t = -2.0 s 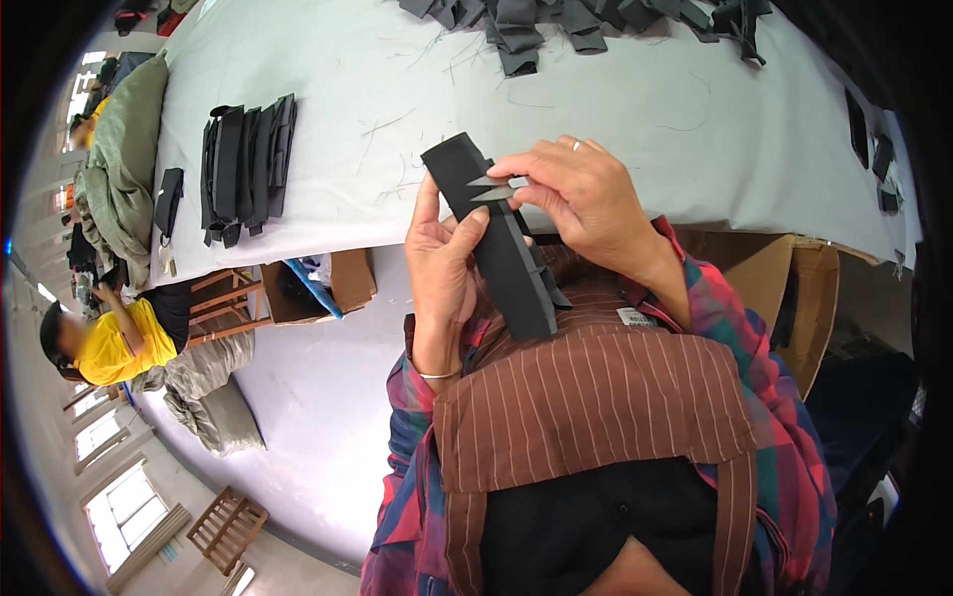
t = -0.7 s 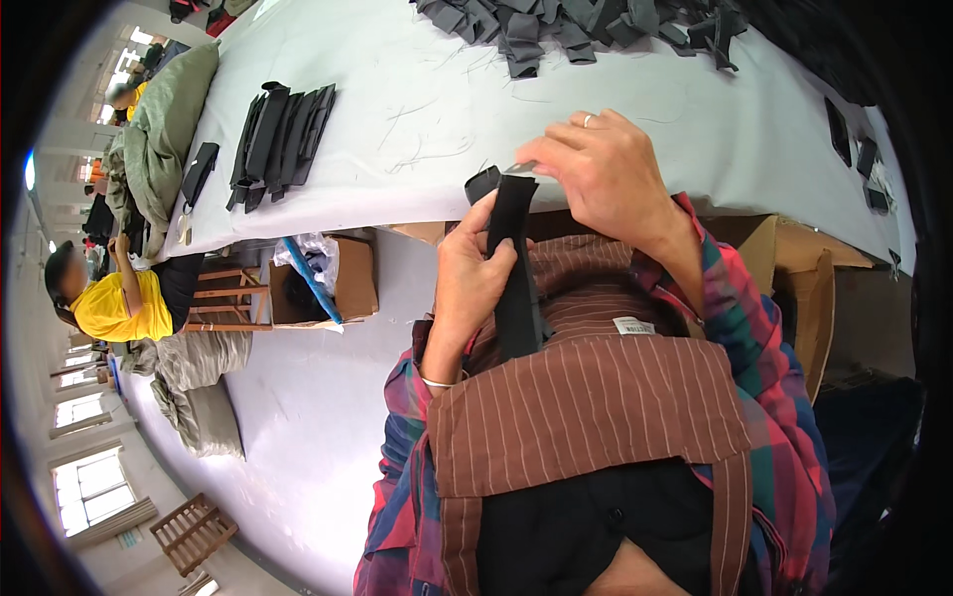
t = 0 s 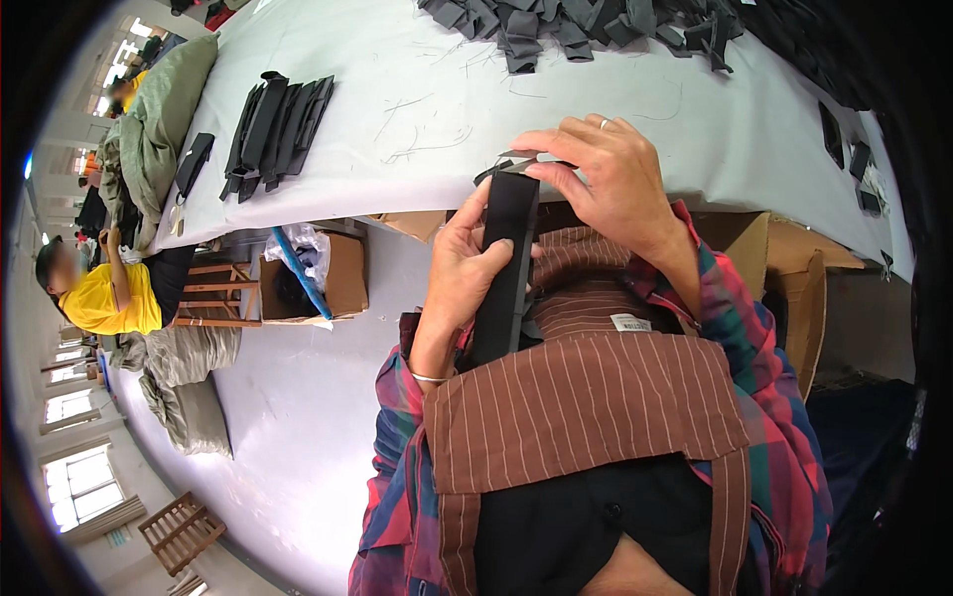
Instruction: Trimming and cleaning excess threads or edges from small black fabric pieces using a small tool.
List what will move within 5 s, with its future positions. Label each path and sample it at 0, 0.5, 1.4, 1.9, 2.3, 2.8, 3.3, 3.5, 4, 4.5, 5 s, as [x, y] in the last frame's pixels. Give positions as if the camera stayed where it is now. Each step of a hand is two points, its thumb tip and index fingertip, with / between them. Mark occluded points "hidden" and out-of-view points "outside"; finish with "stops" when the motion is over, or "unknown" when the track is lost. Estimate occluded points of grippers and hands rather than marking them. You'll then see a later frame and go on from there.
black fabric strip: [506, 268] [503, 273] [496, 269] [488, 253] [492, 256] [499, 262] [504, 264] [506, 264] [507, 256] stops
thread snips with neon cord: [536, 158] [547, 155] [564, 141] [541, 219] [535, 231] [531, 231] [525, 236] [524, 235] [528, 219] stops
left hand: [510, 245]/[503, 177] [509, 248]/[496, 175] [502, 250]/[501, 191] [471, 245]/[498, 227] [472, 250]/[501, 231] [494, 254]/[497, 217] [506, 279]/[495, 208] [505, 281]/[495, 209] [500, 283]/[496, 210] [511, 252]/[492, 208] [522, 261]/[500, 210]
right hand: [533, 170]/[525, 149] [531, 177]/[514, 162] [552, 144]/[535, 118] [540, 222]/[524, 210] [525, 239]/[516, 231] [539, 234]/[526, 223] [524, 241]/[518, 228] [521, 242]/[515, 230] [527, 221]/[521, 209] [527, 232]/[519, 218] [534, 229]/[527, 218]

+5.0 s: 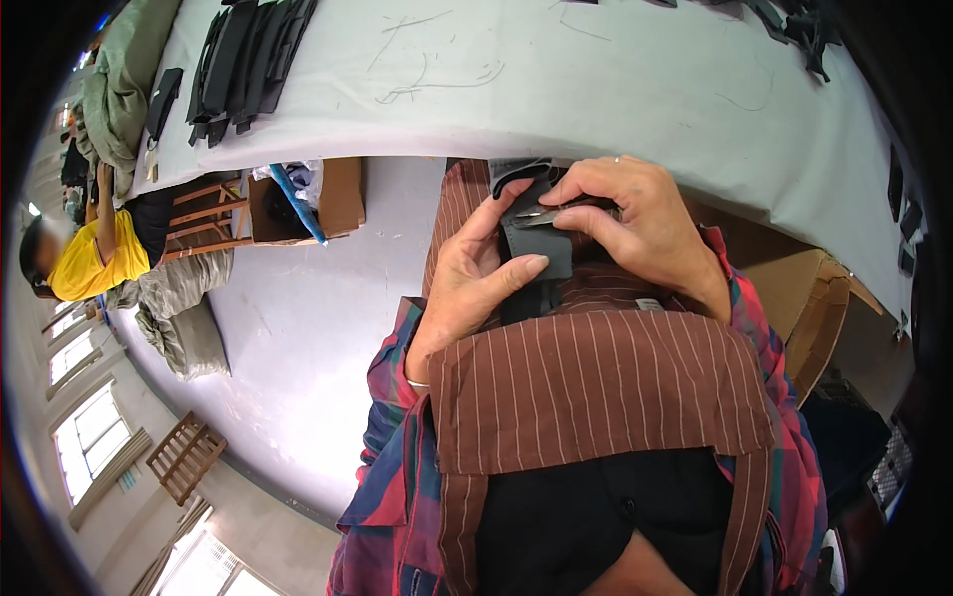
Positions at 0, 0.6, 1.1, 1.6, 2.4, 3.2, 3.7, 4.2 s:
black fabric strip: [536, 243] [531, 243] [529, 246] [523, 248] [499, 240] [492, 227] [485, 162] [453, 204]
thread snips with neon cord: [566, 210] [564, 208] [564, 213] [561, 208] [567, 212] [560, 189] [514, 62] [500, 169]
left hand: [548, 262]/[528, 179] [536, 264]/[530, 184] [531, 264]/[532, 185] [516, 270]/[527, 195] [506, 239]/[493, 188] [498, 233]/[488, 182] [506, 225]/[414, 117] [423, 167]/[445, 168]
right hand: [569, 217]/[562, 200] [559, 220]/[555, 204] [558, 225]/[551, 205] [558, 221]/[553, 209] [566, 224]/[564, 207] [556, 206]/[553, 183] [471, 84]/[477, 89] [481, 165]/[459, 151]

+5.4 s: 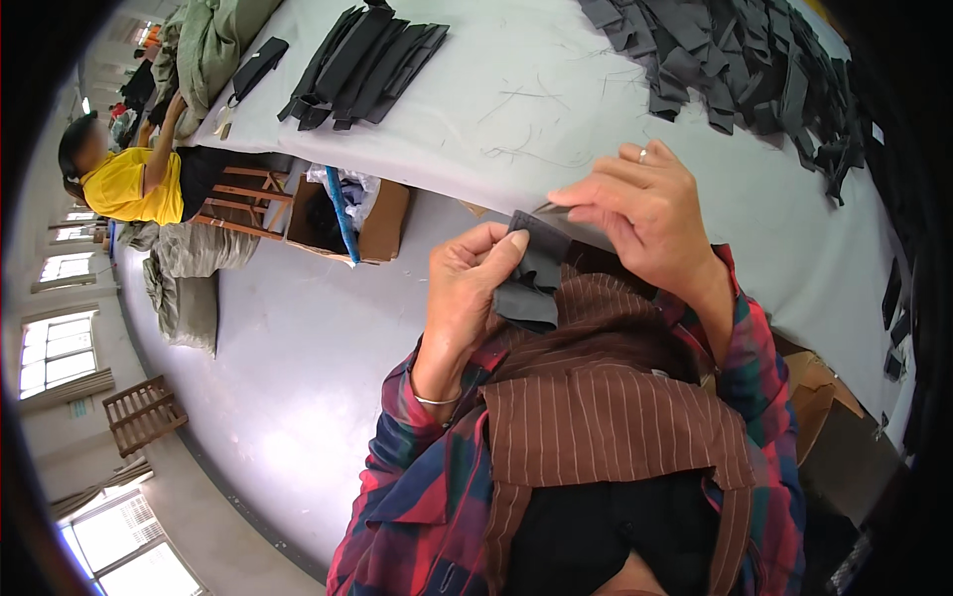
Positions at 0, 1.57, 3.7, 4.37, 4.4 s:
black fabric strip: [533, 268] [520, 190] [551, 264] [571, 223] [575, 224]
thread snips with neon cord: [563, 207] [594, 211] [610, 240] [595, 232] [599, 230]
left hand: [520, 236]/[529, 240] [542, 227]/[499, 229] [538, 215]/[553, 249] [551, 186]/[572, 183] [552, 189]/[573, 184]
right hand: [578, 217]/[571, 197] [595, 226]/[588, 188] [610, 245]/[608, 221] [603, 231]/[589, 207] [607, 230]/[593, 208]

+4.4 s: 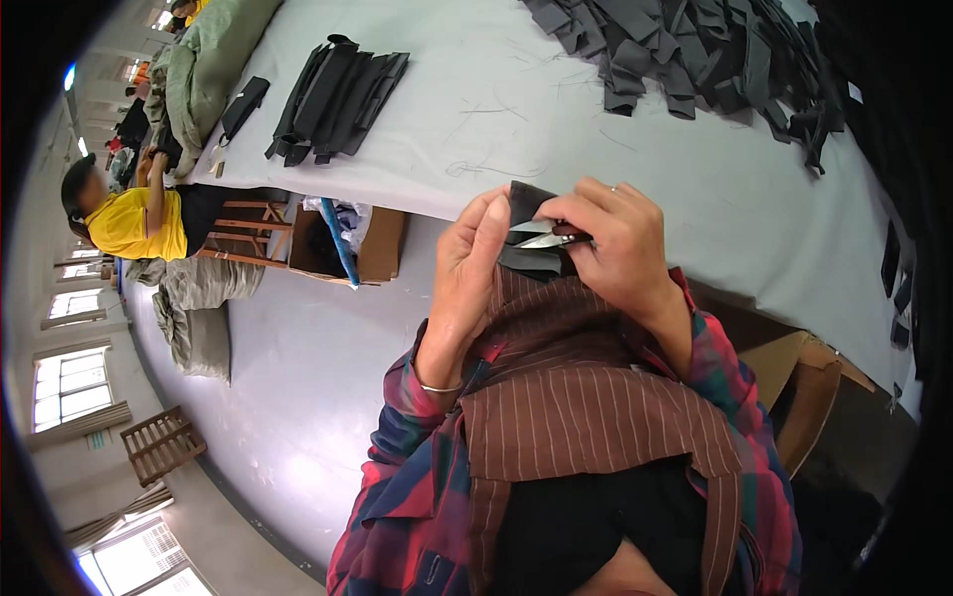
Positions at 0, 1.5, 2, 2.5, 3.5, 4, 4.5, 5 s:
black fabric strip: [530, 231] [543, 197] [530, 193] [538, 211] [556, 215] [561, 203] [593, 209] [601, 204]
thread snips with neon cord: [555, 234] [582, 270] [604, 208] [598, 206] [567, 227] [598, 190] [624, 200] [642, 182]
left hand: [500, 201]/[526, 193] [542, 232]/[533, 206] [539, 231]/[534, 201] [541, 243]/[545, 221] [552, 242]/[559, 240] [572, 259]/[577, 242] [593, 212]/[559, 154] [601, 183]/[577, 154]
right hand: [565, 232]/[545, 214] [578, 267]/[553, 255] [582, 227]/[586, 199] [583, 219]/[587, 203] [566, 233]/[577, 225] [578, 216]/[591, 160] [601, 213]/[601, 163] [631, 197]/[627, 160]

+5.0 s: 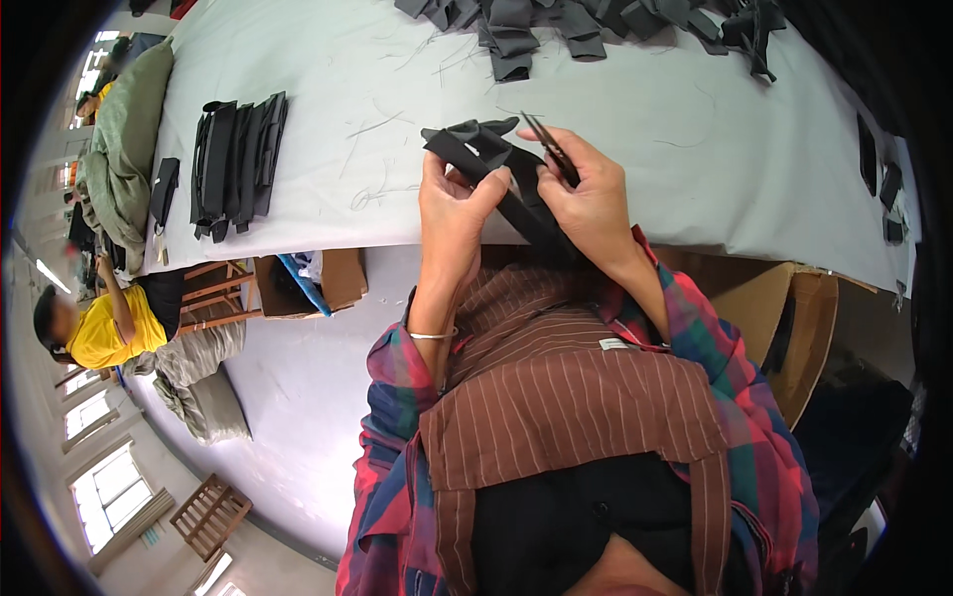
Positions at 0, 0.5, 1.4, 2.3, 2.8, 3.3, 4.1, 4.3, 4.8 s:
black fabric strip: [514, 191] [518, 167] [476, 167] [478, 163] [479, 165] [485, 164] [481, 167] stops
thread snips with neon cord: [554, 150] [662, 149] [543, 187] [546, 194] [547, 196] [567, 179] [543, 198] [542, 195] [525, 207]
left hand: [505, 169]/[473, 143] [490, 181]/[485, 150] [475, 188]/[461, 147] [484, 194]/[466, 154] [479, 195]/[466, 153] [482, 197]/[466, 153] [484, 198]/[466, 156] [485, 200]/[465, 157] [480, 210]/[463, 162]
right hand: [547, 171]/[530, 132] [642, 148]/[639, 124] [552, 196]/[545, 179] [553, 201]/[548, 184] [552, 203]/[548, 186] [552, 186]/[547, 173] [549, 204]/[550, 194] [550, 198]/[553, 192] [521, 215]/[524, 208]

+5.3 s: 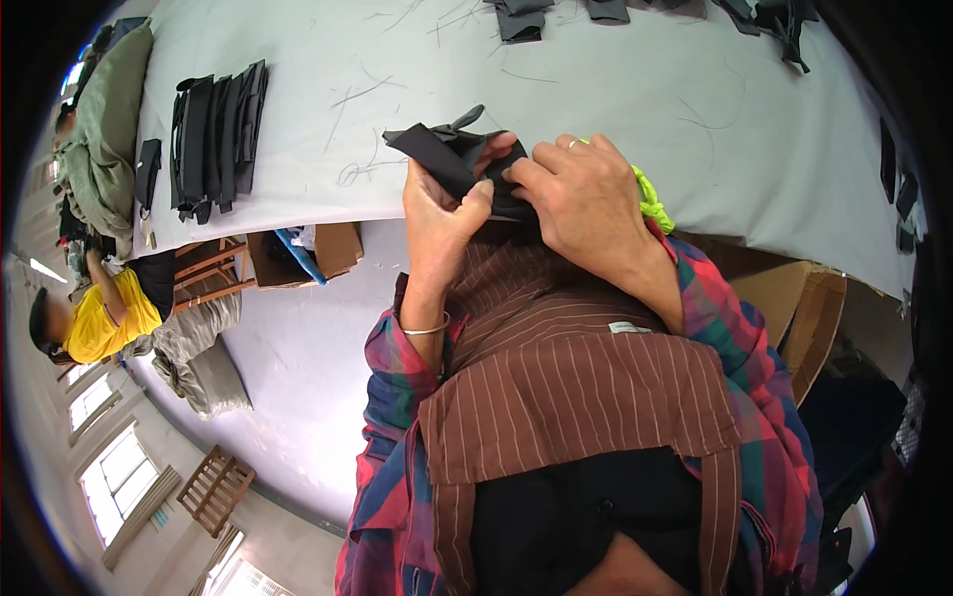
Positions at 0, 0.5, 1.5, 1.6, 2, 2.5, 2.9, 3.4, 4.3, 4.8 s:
black fabric strip: [469, 164] [471, 170] [143, 136] [184, 140] [178, 153] stops
thread snips with neon cord: [521, 179] [524, 183] [708, 103] [710, 111] [714, 105] [661, 57] outside [546, 185] outside [496, 177]
black fabric strip: hidden hidden hidden hidden hidden hidden outside [523, 56] [467, 81] [444, 215]
left hand: [487, 185]/[466, 134] [486, 183]/[467, 132] [178, 144]/[150, 138] [223, 131]/[192, 128] [357, 108]/[329, 71] [583, 266]/[607, 250] [497, 198]/[514, 172] [528, 34]/[547, 34] [457, 61]/[482, 57] [409, 198]/[458, 190]
right hand: [536, 188]/[531, 186] [530, 186]/[535, 186] [697, 101]/[694, 84] [699, 106]/[698, 89] [703, 102]/[702, 88] [634, 57]/[634, 37] outside [549, 161]/[545, 147] outside [497, 184]/[492, 163]

